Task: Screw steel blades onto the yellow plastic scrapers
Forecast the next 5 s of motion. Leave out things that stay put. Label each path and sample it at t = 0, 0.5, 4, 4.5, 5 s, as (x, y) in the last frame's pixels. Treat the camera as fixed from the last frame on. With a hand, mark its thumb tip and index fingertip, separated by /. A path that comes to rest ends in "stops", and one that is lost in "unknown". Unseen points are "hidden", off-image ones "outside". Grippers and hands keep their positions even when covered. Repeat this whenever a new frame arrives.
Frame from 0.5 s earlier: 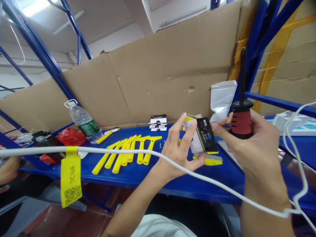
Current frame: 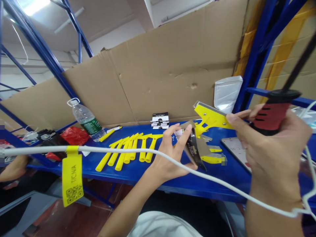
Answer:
red and black screwdriver: (267, 114) (291, 118) hidden hidden (233, 110)
yellow scraper with blade: (201, 123) (210, 117) hidden hidden (189, 137)
black and white packaging card: (192, 146) (154, 111) (160, 120) stops
crumpled white tissue: (86, 153) (86, 153) (148, 223) (115, 180) (92, 150)
left hand: (196, 160)/(192, 127) (162, 113)/(148, 111) (143, 200)/(130, 206) unknown

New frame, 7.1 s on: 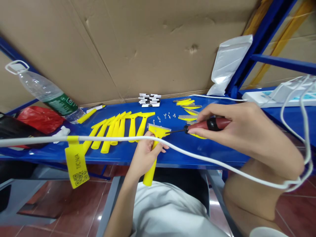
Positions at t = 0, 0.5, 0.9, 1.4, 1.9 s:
red and black screwdriver: (201, 126) (200, 119) (198, 117) (200, 119) (199, 116)
left hand: (166, 141)/(164, 135) (166, 142)/(164, 137) (168, 144)/(165, 143) (172, 144)/(169, 142) (169, 143)/(166, 145)
right hand: (190, 129)/(198, 124) (193, 116)/(202, 108) (193, 114)/(195, 106) (193, 115)/(197, 107) (196, 113)/(199, 110)

